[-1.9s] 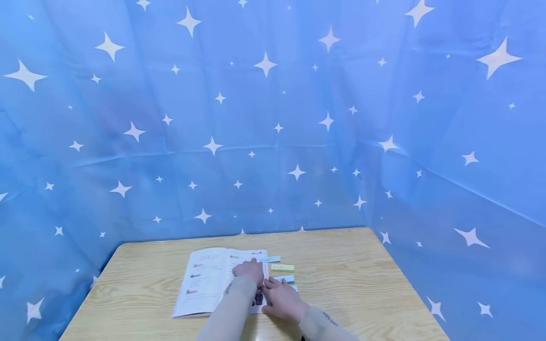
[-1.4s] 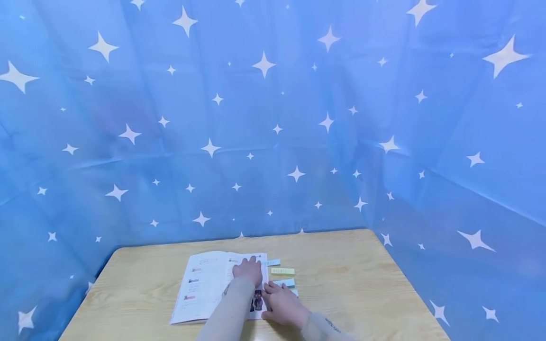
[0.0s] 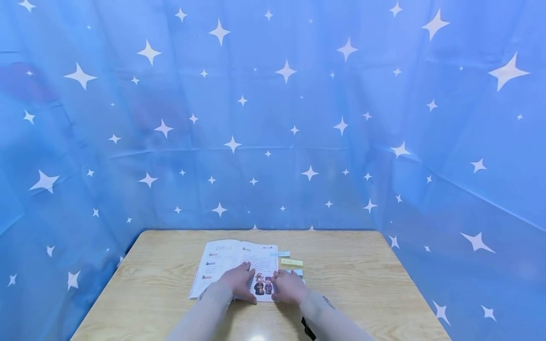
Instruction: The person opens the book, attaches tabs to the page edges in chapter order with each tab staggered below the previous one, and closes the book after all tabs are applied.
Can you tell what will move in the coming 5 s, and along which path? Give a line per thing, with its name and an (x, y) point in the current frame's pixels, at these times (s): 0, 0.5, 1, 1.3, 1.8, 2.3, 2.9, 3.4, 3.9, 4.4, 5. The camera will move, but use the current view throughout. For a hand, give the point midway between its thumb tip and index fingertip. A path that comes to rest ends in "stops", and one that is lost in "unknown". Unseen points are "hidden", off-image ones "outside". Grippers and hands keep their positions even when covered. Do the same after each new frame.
right hand: (280, 293) (279, 293) (279, 291) (277, 286) (273, 286) (274, 288) (277, 286) (281, 284) (281, 287) (280, 293) (275, 305)

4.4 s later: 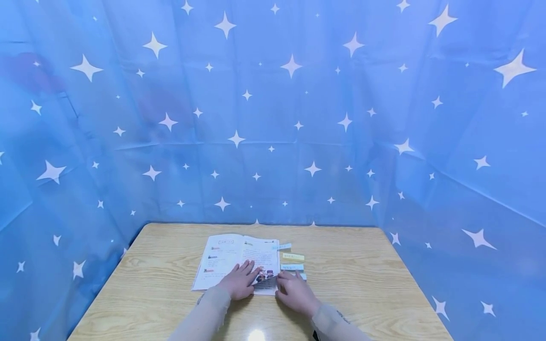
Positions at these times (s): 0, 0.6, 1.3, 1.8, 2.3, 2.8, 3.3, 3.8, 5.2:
left hand: (264, 278) (265, 279) (274, 265) (281, 260) (257, 254) (250, 261) (249, 264) (245, 264) (237, 262)
right hand: (282, 287) (277, 299) (273, 292) stops

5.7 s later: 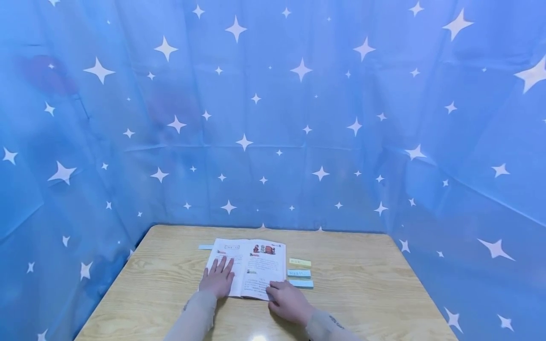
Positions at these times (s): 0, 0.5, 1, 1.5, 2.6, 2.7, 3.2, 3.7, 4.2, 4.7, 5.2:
right hand: (272, 298) (251, 289) (249, 280) (251, 270) (252, 251) (253, 249) (251, 258) (248, 276) (246, 291) (245, 297) (245, 290)

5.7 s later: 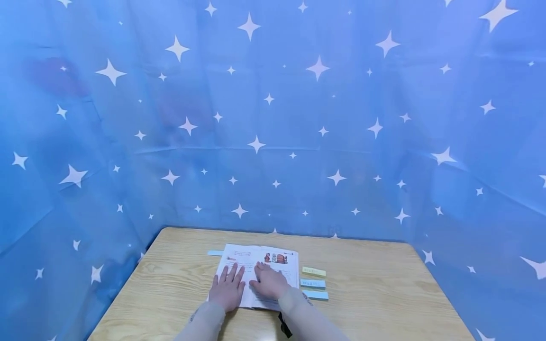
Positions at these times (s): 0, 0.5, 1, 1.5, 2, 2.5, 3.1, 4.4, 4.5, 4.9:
right hand: (258, 275) (261, 262) (262, 264) (257, 292) (261, 311) (283, 321) (298, 321) stops

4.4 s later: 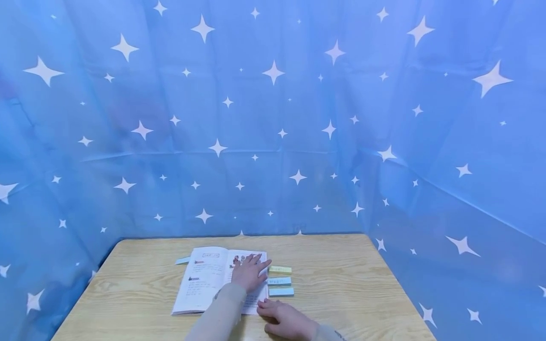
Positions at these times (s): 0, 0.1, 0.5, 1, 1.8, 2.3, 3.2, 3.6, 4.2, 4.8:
yellow sticky tab pad: (280, 269) (280, 269) (280, 269) (280, 269) (280, 268) (273, 262) (263, 262) (263, 262) (263, 257) (263, 257)
left hand: (275, 268) (276, 268) (277, 268) (279, 269) (277, 269) (270, 264) (259, 264) (260, 264) (260, 260) (259, 259)

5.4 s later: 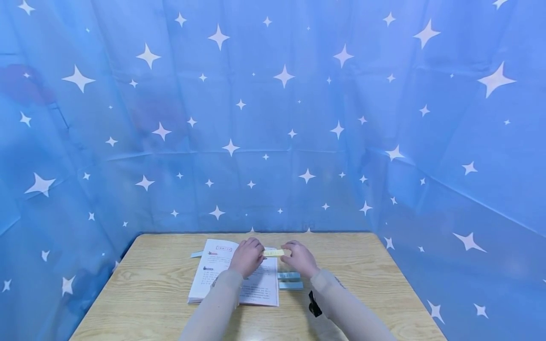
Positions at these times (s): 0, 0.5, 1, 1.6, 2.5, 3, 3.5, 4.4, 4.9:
yellow sticky tab pad: (274, 253) (273, 253) (273, 254) (273, 256) (273, 257) (273, 259) (272, 259) (269, 259) (279, 269)
left hand: (270, 255) (271, 256) (271, 257) (272, 257) (271, 259) (271, 260) (271, 260) (267, 261) (279, 272)

